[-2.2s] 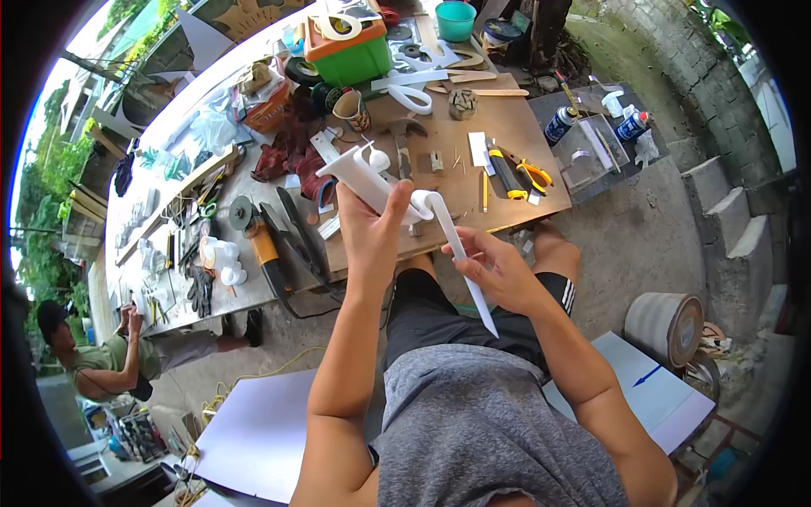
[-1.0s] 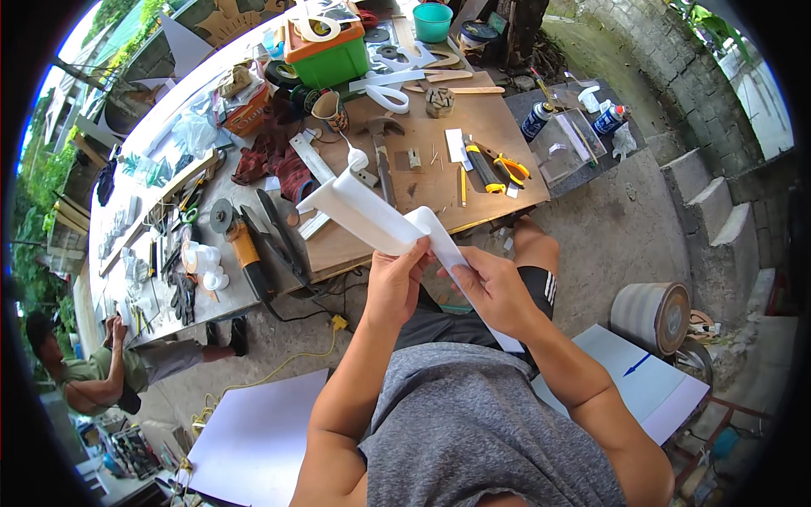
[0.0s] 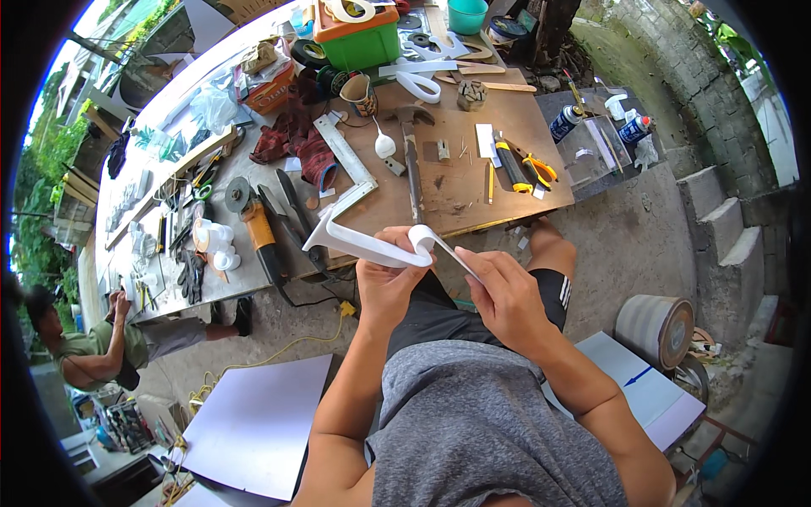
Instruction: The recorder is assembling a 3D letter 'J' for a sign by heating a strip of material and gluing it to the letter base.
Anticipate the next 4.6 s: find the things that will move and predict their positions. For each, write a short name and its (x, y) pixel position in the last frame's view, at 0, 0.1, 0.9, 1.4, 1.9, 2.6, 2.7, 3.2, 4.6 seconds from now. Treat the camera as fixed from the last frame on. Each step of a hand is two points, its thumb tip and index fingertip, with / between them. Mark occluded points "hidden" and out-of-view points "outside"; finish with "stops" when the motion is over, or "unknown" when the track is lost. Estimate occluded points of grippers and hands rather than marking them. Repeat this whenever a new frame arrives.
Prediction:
letter J with attached white strip: (405, 257) (407, 260) (496, 230) (491, 231) (477, 239) (481, 241) (480, 241) (486, 250) (498, 259)
left hand: (428, 257)/(411, 248) (431, 262)/(413, 250) (483, 273)/(457, 217) (477, 268)/(466, 221) (465, 271)/(459, 241) (469, 274)/(445, 241) (469, 273)/(446, 241) (485, 283)/(457, 251) (492, 299)/(471, 256)
right hand: (473, 280)/(463, 247) (475, 283)/(464, 250) (506, 279)/(471, 279) (503, 282)/(469, 279) (491, 286)/(467, 276) (496, 294)/(462, 287) (498, 295)/(463, 294) (504, 302)/(477, 298) (510, 311)/(474, 308)

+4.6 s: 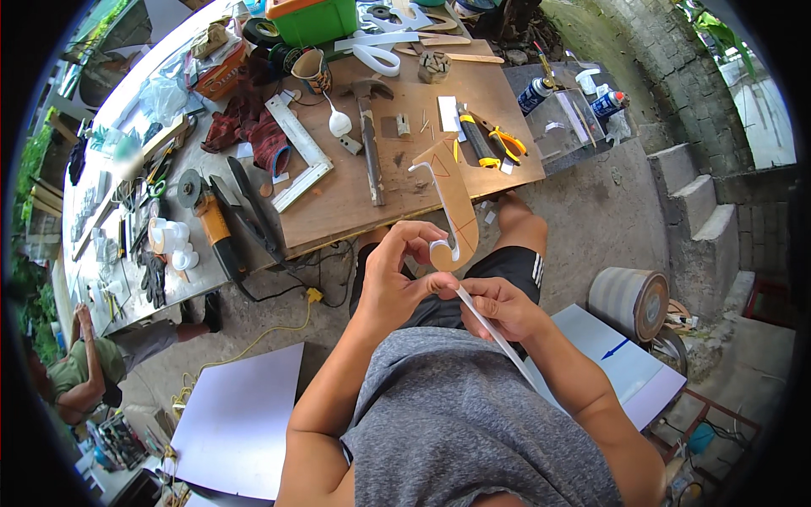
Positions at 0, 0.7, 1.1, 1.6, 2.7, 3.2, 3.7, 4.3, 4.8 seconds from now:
letter J with attached white strip: (464, 241) (455, 221) (452, 210) (450, 199) (449, 200) (456, 185) (450, 168) (427, 161) (417, 177)
left hand: (459, 286)/(434, 239) (451, 270)/(443, 259) (452, 256)/(437, 246) (448, 246)/(438, 218) (450, 251)/(440, 221) (336, 223)/(284, 191) (278, 226)/(246, 204) (248, 245)/(223, 223) (250, 247)/(233, 225)
right hand: (480, 297)/(440, 294) (484, 282)/(459, 277) (481, 270)/(461, 263) (472, 260)/(459, 246) (477, 262)/(461, 247) (474, 246)/(453, 231) (479, 226)/(457, 211) (462, 224)/(440, 202) (450, 243)/(431, 218)

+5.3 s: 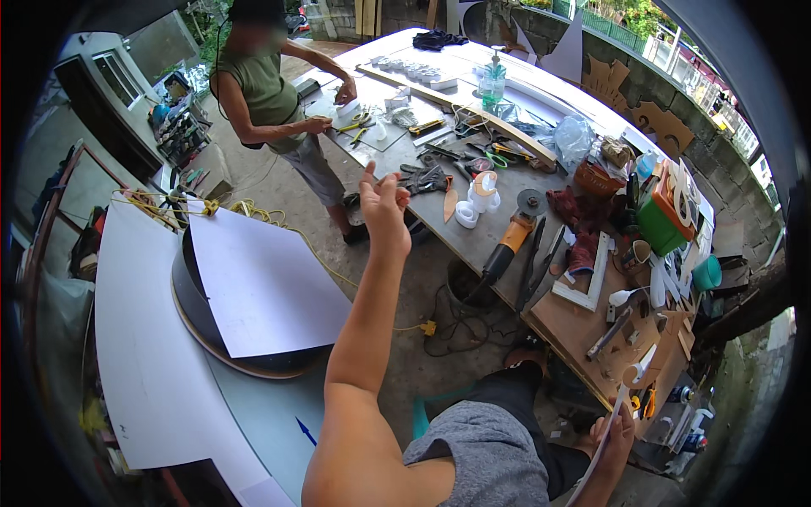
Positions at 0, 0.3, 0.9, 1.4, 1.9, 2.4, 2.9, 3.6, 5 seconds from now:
letter J with attached white strip: (641, 376) (638, 379) (634, 381) (622, 384) (616, 385) stops
left hand: (393, 178)/(375, 164) (380, 171)/(363, 162) (397, 174)/(384, 160) (430, 201)/(426, 188) (479, 245)/(476, 232) (486, 250)/(483, 238) (492, 256)/(489, 244) (517, 271)/(516, 255) (524, 289)/(528, 274)
right hand: (620, 414)/(612, 395) (615, 416)/(607, 398) (613, 420)/(602, 401) (604, 420)/(594, 404) (600, 422)/(590, 405) (596, 422)/(585, 408) (594, 423)/(585, 410) (597, 423)/(586, 409) (597, 418)/(589, 405)

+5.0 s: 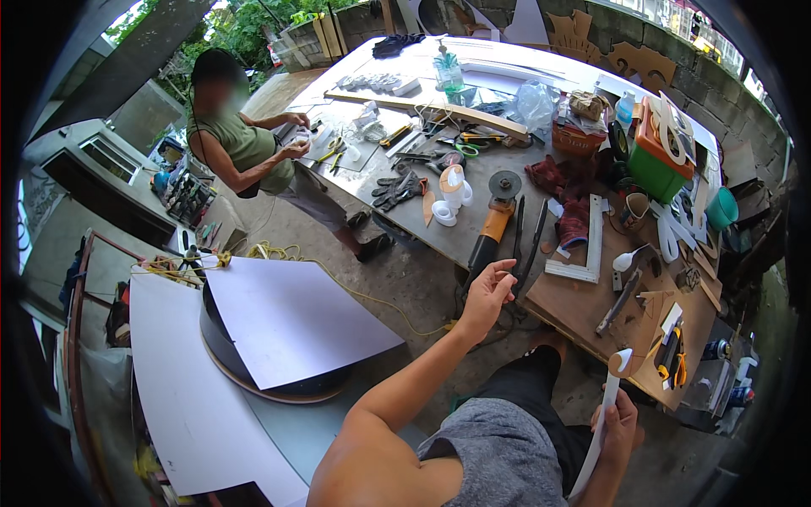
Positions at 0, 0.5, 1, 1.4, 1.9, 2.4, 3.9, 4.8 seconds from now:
letter J with attached white strip: (627, 363) (631, 363) (636, 372) (640, 378) (653, 393) (639, 378) (614, 362) (648, 374)
left hand: (511, 278)/(514, 261) (515, 275)/(518, 260) (551, 287)/(557, 270) (620, 388)/(631, 370) (636, 403)/(647, 390) (632, 385)/(644, 360) (616, 373)/(630, 361) (614, 375)/(627, 345)
right hand: (611, 402)/(605, 386) (615, 404)/(609, 386) (617, 411)/(617, 394) (616, 415)/(623, 398) (630, 422)/(639, 404) (618, 419)/(638, 405) (605, 409)/(623, 395) (632, 410)/(642, 402)

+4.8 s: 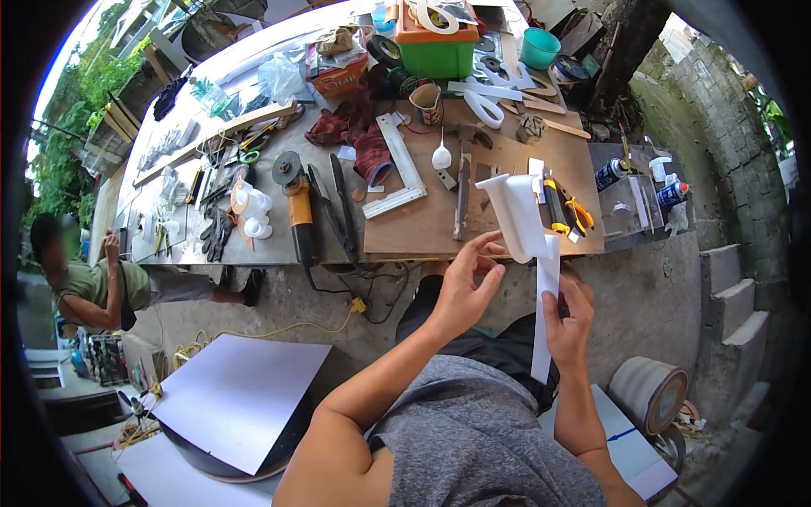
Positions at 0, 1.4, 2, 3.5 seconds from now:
letter J with attached white strip: (539, 247) (441, 238) (423, 245) (289, 219)
left hand: (500, 270)/(494, 234) (430, 237)/(440, 218) (416, 243)/(433, 207) (313, 295)/(299, 276)
right hand: (547, 291)/(552, 276) (476, 284)/(479, 250) (465, 288)/(460, 245) (344, 247)/(357, 211)

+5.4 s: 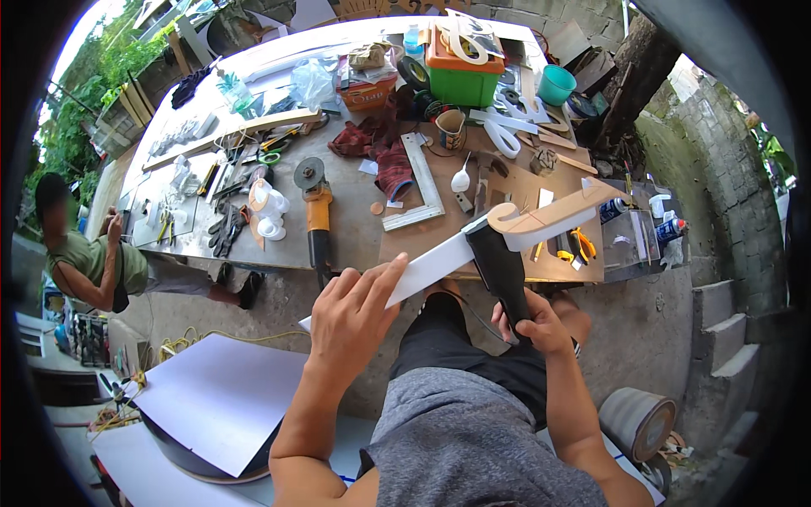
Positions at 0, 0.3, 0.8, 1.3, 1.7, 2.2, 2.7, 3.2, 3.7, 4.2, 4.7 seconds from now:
letter J with attached white strip: (507, 226) (555, 233) (583, 242) (560, 231) (436, 284) (446, 311) (454, 311) (446, 308) (450, 300) (425, 269) (452, 277)
black flat iron (hair straightener): (502, 276) (534, 277) (558, 283) (541, 269) (490, 287) (501, 314) (503, 313) (496, 311) (503, 305) (520, 297) (522, 309)
left hand: (389, 299)/(402, 255) (419, 304)/(438, 257) (445, 311)/(470, 267) (444, 290)/(452, 240) (389, 271)/(397, 254) (443, 328)/(435, 300) (449, 328)/(444, 300) (442, 323)/(442, 296) (439, 310)/(443, 300) (413, 277)/(411, 274) (434, 273)/(434, 255)
right hand: (520, 327)/(498, 293) (537, 336)/(517, 307) (552, 340)/(536, 313) (544, 331)/(531, 308) (512, 329)/(520, 296) (518, 341)/(531, 317) (527, 343)/(536, 319) (523, 351)/(531, 318) (520, 350)/(537, 313) (534, 345)/(556, 304) (542, 357)/(516, 335)

